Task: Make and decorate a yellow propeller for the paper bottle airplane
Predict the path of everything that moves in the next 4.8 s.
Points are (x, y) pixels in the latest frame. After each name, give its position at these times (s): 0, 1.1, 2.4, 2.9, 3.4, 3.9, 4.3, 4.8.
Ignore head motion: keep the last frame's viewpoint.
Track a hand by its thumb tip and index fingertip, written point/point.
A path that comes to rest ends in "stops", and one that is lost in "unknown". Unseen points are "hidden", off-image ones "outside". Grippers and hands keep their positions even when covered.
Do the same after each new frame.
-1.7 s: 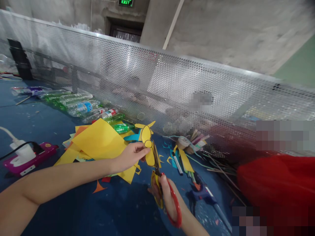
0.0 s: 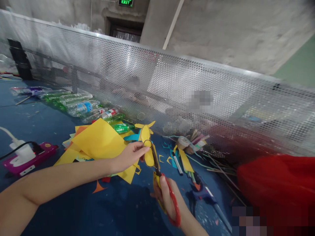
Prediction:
yellow paper propeller: (147, 144) (150, 152) (150, 152) (149, 150) (149, 150) (142, 150) (142, 139) (154, 165)
red and yellow scissors: (160, 182) (162, 182) (163, 182) (162, 181) (161, 181) (172, 177) (165, 167) (174, 172)
left hand: (149, 147)/(146, 155) (153, 155)/(151, 161) (152, 154)/(150, 162) (151, 151)/(149, 161) (151, 151)/(149, 160) (147, 151)/(140, 156) (145, 140)/(141, 148) (152, 165)/(147, 174)
right hand: (158, 173)/(159, 194) (161, 173)/(155, 191) (160, 172)/(159, 193) (160, 172)/(159, 194) (157, 173)/(161, 195) (165, 169)/(170, 178) (163, 168)/(164, 165) (154, 169)/(154, 170)

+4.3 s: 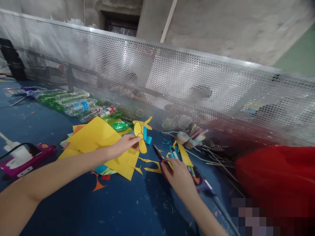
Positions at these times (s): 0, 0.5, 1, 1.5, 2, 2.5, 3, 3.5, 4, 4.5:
yellow paper propeller: (140, 136) (153, 161) (145, 182) (143, 189) (143, 189) (142, 172) (149, 159) (143, 157) stops
red and yellow scissors: (164, 163) (172, 168) stops
blue and yellow bottle airplane: (145, 132) (145, 132) (143, 135) (150, 141) (155, 145) (153, 141) (153, 137) (139, 132) stops
dark blue hot glue gun: (202, 184) (202, 184) (202, 184) (202, 184) (202, 184) (200, 177) (199, 154) (184, 154) (173, 164) (165, 168)
left hand: (143, 137)/(140, 145) (151, 161)/(146, 171) (132, 146)/(144, 145) (138, 154)/(144, 154) (140, 161)/(145, 163) (138, 160)/(146, 165) (138, 155)/(144, 158) (140, 147)/(144, 144) (143, 144)/(147, 135) (143, 147)/(149, 139)
right hand: (163, 163)/(163, 161) (153, 165)/(154, 166) (150, 180)/(147, 182) (153, 175)/(152, 179) (194, 178)/(203, 189) (195, 176)/(199, 185) (195, 155)/(195, 162) (174, 157)/(175, 156) (160, 165)/(156, 164) (155, 172)/(155, 170)

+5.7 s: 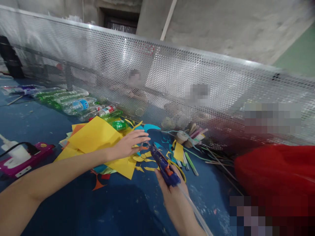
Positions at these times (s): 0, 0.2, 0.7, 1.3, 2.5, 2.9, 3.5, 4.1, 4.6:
yellow paper propeller: (143, 156) (143, 156) (143, 156) (143, 156) (143, 156) (144, 160) (151, 173) (146, 177) (146, 177)
dark blue hot glue gun: (164, 167) (164, 166) (163, 167) (161, 167) (181, 160) (178, 158) (181, 160) (166, 177) (164, 178)
left hand: (145, 149)/(151, 141) (145, 148)/(150, 140) (144, 144)/(149, 136) (144, 146)/(149, 138) (136, 148)/(146, 145) (140, 159)/(144, 156) (139, 166)/(143, 162) (134, 168)/(141, 171) (137, 175)/(142, 176)
right hand: (157, 168)/(158, 166) (158, 168)/(158, 166) (158, 169)/(157, 167) (155, 170)/(155, 168) (170, 159)/(171, 179) (168, 157)/(165, 162) (171, 162)/(175, 172) (161, 186)/(162, 189) (161, 185)/(161, 187)

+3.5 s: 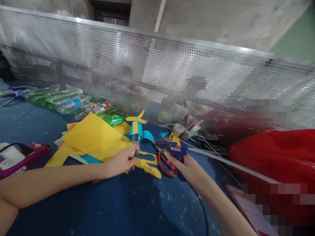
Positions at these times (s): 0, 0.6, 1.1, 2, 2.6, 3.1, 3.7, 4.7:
yellow paper propeller: (145, 165) (141, 169) (141, 169) (142, 170) (140, 168) (139, 167) (141, 164) (135, 151)
dark blue hot glue gun: (175, 151) (161, 169) (160, 169) (163, 172) (180, 160) (213, 162) (205, 180) (198, 175)
left hand: (136, 159)/(140, 156) (131, 162)/(138, 165) (134, 169)/(139, 169) (135, 169)/(137, 169) (135, 165)/(137, 168) (136, 165)/(137, 169) (141, 158)/(142, 162) (132, 137)/(137, 136)
right hand: (165, 153)/(170, 163) (156, 177)/(158, 180) (156, 176)/(157, 178) (159, 180)/(159, 181) (175, 166)/(180, 172) (208, 167)/(207, 164) (221, 192)/(207, 178) (143, 152)/(142, 154)

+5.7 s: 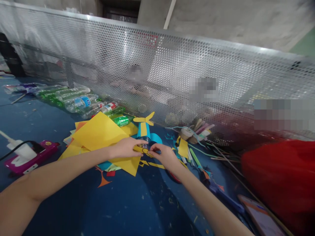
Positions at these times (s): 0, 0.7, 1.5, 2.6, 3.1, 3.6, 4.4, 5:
yellow paper propeller: (145, 151) (144, 149) (144, 149) (142, 147) (142, 147) (140, 146) (137, 145) (133, 147)
blue and yellow bottle airplane: (144, 132) (143, 132) (143, 132) (144, 132) (144, 132) (144, 131) (143, 131) (148, 138)
dark blue hot glue gun: (211, 184) (211, 184) (211, 184) (211, 184) (211, 184) (211, 186) (212, 189) (240, 187)
left hand: (144, 155)/(149, 143) (144, 153)/(149, 144) (143, 152)/(148, 144) (143, 149)/(147, 143) (139, 148)/(147, 143) unknown
right hand: (149, 151)/(150, 153) (148, 150)/(149, 152) (148, 150)/(149, 152) (144, 149)/(146, 150) (143, 150)/(145, 149) (168, 136)/(166, 138) (224, 198)/(216, 185) (232, 190)/(232, 183)

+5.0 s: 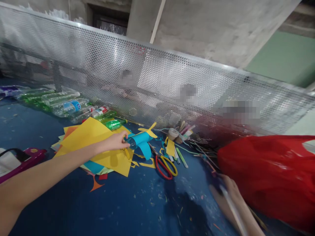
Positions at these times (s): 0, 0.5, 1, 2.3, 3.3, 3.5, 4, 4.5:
yellow paper propeller: (125, 149) (108, 154) (109, 156) (112, 162) stops
blue and yellow bottle airplane: (139, 140) (130, 147) (129, 150) (129, 152) (129, 151) (130, 151) (129, 151) (128, 153)
dark blue hot glue gun: (215, 177) (191, 147) (151, 150) (143, 147) (147, 142) (149, 141) (150, 141) (141, 148)
left hand: (129, 145)/(127, 139) (116, 156)/(119, 142) (124, 143)/(125, 144) (124, 143)/(120, 146) stops
right hand: (210, 181)/(210, 175) (185, 145)/(177, 151) (145, 152)/(149, 164) (139, 150)/(146, 164) (143, 145)/(150, 159) (145, 144)/(151, 156) (146, 144)/(152, 156) (136, 151)/(143, 165)

